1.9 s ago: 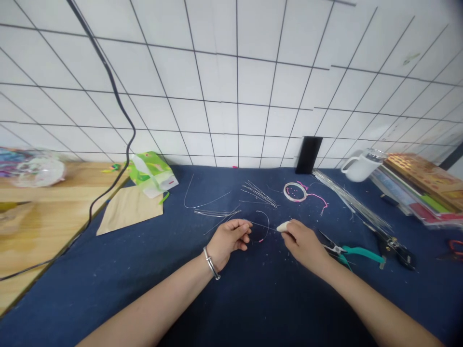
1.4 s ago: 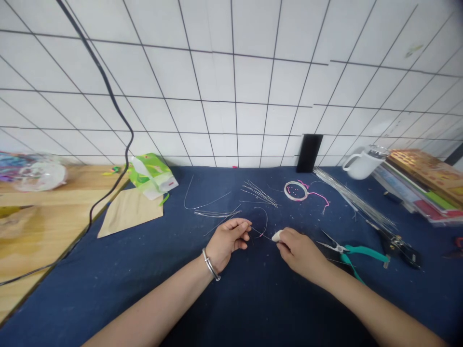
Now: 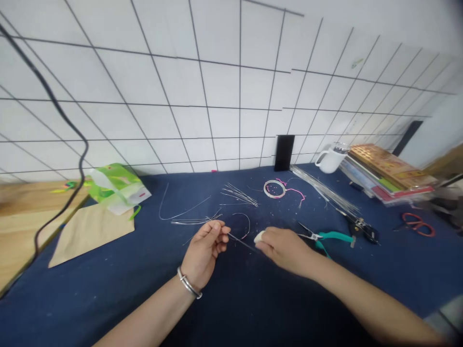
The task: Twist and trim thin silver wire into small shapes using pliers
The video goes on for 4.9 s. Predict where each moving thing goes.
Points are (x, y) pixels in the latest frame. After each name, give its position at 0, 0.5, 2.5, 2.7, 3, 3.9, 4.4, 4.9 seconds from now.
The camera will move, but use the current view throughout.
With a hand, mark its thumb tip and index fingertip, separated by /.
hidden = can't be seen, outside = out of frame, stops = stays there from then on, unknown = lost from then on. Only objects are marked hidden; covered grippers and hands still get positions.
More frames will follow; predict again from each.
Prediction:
long straight silver wire: (260, 254) (215, 278) hidden (238, 201) (247, 206) (255, 217) (258, 216) (260, 216)
teal-handled pliers: (324, 239) (324, 239) (328, 250) (330, 240) (291, 221) (296, 231) (300, 232) (300, 233)
left hand: (223, 225)/(225, 223) (205, 210)/(211, 206) (184, 207)/(196, 189) (228, 218)/(244, 207) (246, 216)/(259, 203) (250, 232)/(265, 215) stops
right hand: (264, 244)/(265, 244) (310, 239)/(308, 230) (334, 259)/(325, 240) (333, 250)/(326, 231) (293, 227)/(284, 202) (295, 235)/(285, 211) (298, 235)/(289, 209) (299, 234)/(287, 211)

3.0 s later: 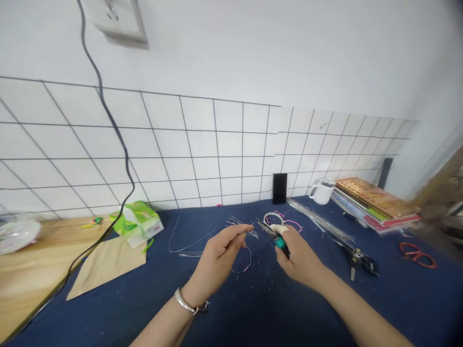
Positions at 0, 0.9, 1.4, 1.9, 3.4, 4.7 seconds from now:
long straight silver wire: (245, 230) (250, 238) (252, 237) (254, 237) (231, 307) (228, 307)
teal-handled pliers: (280, 244) (281, 250) (283, 251) (284, 252) (280, 223) (273, 247)
left hand: (244, 237)/(253, 228) (246, 247)/(256, 235) (249, 247)/(258, 235) (248, 246)/(258, 234) (248, 243)/(252, 240) (243, 237)/(243, 238)
right hand: (281, 249)/(273, 228) (281, 254)/(272, 233) (284, 254)/(274, 231) (285, 254)/(274, 234) (281, 227)/(271, 223) (279, 254)/(270, 237)

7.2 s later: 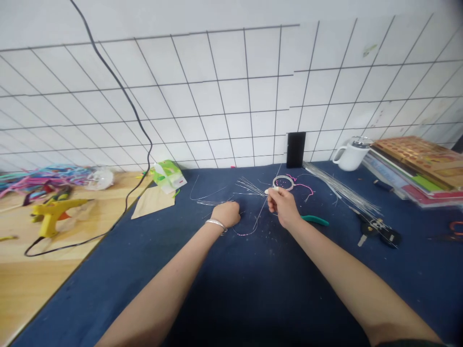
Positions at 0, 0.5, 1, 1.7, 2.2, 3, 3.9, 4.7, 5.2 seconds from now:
long straight silver wire: (268, 194) (271, 189) (267, 188) (263, 196) (256, 206) (253, 210) (264, 208) stops
wire loop with pink beads: (245, 221) (244, 223) (242, 225) (244, 205) (243, 201) (243, 197) (244, 203) stops
left hand: (237, 215)/(236, 216) (235, 214)/(236, 214) (231, 212)/(236, 211) (227, 197)/(229, 199) (224, 194)/(227, 193) (223, 193)/(226, 191) (229, 199)/(232, 197) (224, 195)/(231, 189) (223, 193)/(228, 194)
right hand: (271, 190)/(271, 198) (274, 187)/(273, 191) (272, 185)/(271, 188) (257, 195)/(258, 196) (250, 204)/(251, 204) (246, 207)/(246, 206) (242, 201)/(240, 200) (242, 202)/(240, 203) (241, 203)/(239, 206)

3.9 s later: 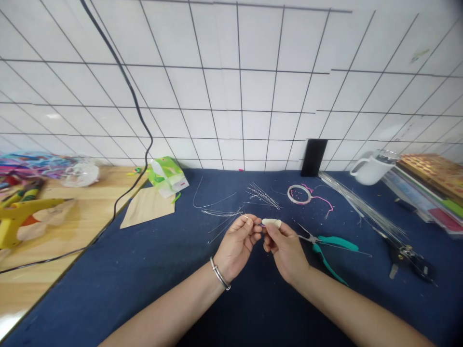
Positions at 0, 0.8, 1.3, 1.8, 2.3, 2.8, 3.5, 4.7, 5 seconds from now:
long straight silver wire: (298, 237) (299, 238) (299, 237) (300, 235) (302, 235) (298, 235) (293, 237) (290, 246) (290, 247)
wire loop with pink beads: (262, 220) (262, 220) (263, 219) (262, 219) (263, 219) (263, 219) (261, 220) (257, 230) (256, 237)
left hand: (252, 220)/(256, 218) (248, 216)/(255, 209) (246, 214)/(253, 215) (246, 214)/(251, 216) (246, 215)/(251, 215) (246, 214)/(251, 215) (242, 214)/(247, 214) (239, 211)/(246, 208) (237, 211)/(245, 213)
right hand: (270, 225)/(265, 223) (270, 227)/(265, 226) (269, 229)/(264, 230) (273, 233)/(271, 227) (274, 230)/(276, 219) (274, 229)/(273, 226) (271, 231)/(268, 229) (264, 237)/(263, 246) (265, 236)/(264, 247)

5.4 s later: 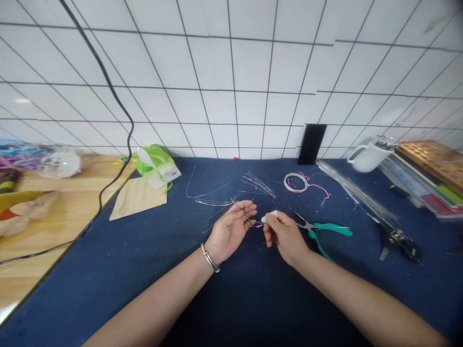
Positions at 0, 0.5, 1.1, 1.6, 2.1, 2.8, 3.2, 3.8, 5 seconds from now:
long straight silver wire: (287, 226) (286, 223) (282, 223) (280, 223) (269, 213) (298, 248) (295, 246) (295, 199) (239, 201)
wire loop with pink beads: (257, 214) (260, 206) (257, 210) (250, 211) (244, 203) (269, 228) (267, 225) (260, 223) (259, 223)
left hand: (244, 212)/(249, 204) (259, 220)/(259, 220) (252, 216)/(251, 216) (250, 214)/(249, 214) (244, 209)/(243, 209) (267, 236)/(263, 237) (265, 234)/(262, 235) (255, 224)/(251, 213) (242, 203)/(246, 203)
right hand: (270, 216)/(266, 223) (270, 215)/(267, 222) (267, 222)/(265, 223) (267, 221)/(265, 221) (275, 211)/(271, 210) (299, 245)/(291, 240) (306, 244)/(296, 238) (312, 198)/(306, 198) (270, 179)/(269, 181)

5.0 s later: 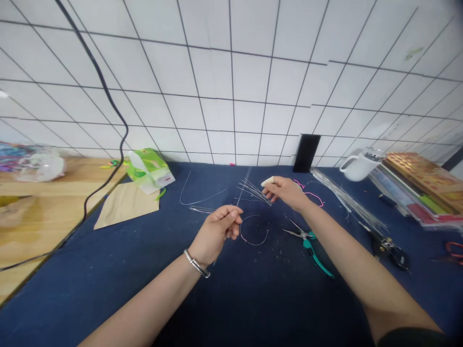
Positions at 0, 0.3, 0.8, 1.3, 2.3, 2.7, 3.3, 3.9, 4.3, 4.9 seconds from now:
long straight silver wire: (236, 210) (232, 210) (235, 215) (240, 227) (224, 214) (223, 214) (243, 208) (225, 201) (216, 202) (220, 168)
short thin silver wire: hidden (269, 187) (260, 199) (264, 206) (237, 262) (235, 265) (249, 252) (248, 246) (244, 245) (247, 248)
left hand: (239, 213)/(243, 212) (234, 209)/(237, 210) (237, 212)/(241, 215) (241, 223)/(246, 227) (228, 218)/(230, 220) (228, 218)/(231, 220) (248, 227)/(257, 225) (252, 233)/(251, 240) (246, 228)/(246, 232) (248, 229)/(249, 231)
right hand: (267, 188)/(265, 189) (276, 191)/(271, 191) (266, 199)/(261, 197) (271, 212)/(266, 206) (237, 261)/(241, 267) (236, 265)/(240, 273) (251, 252)/(255, 261) (247, 256)/(250, 261) (248, 254)/(244, 260) (248, 256)/(247, 267)

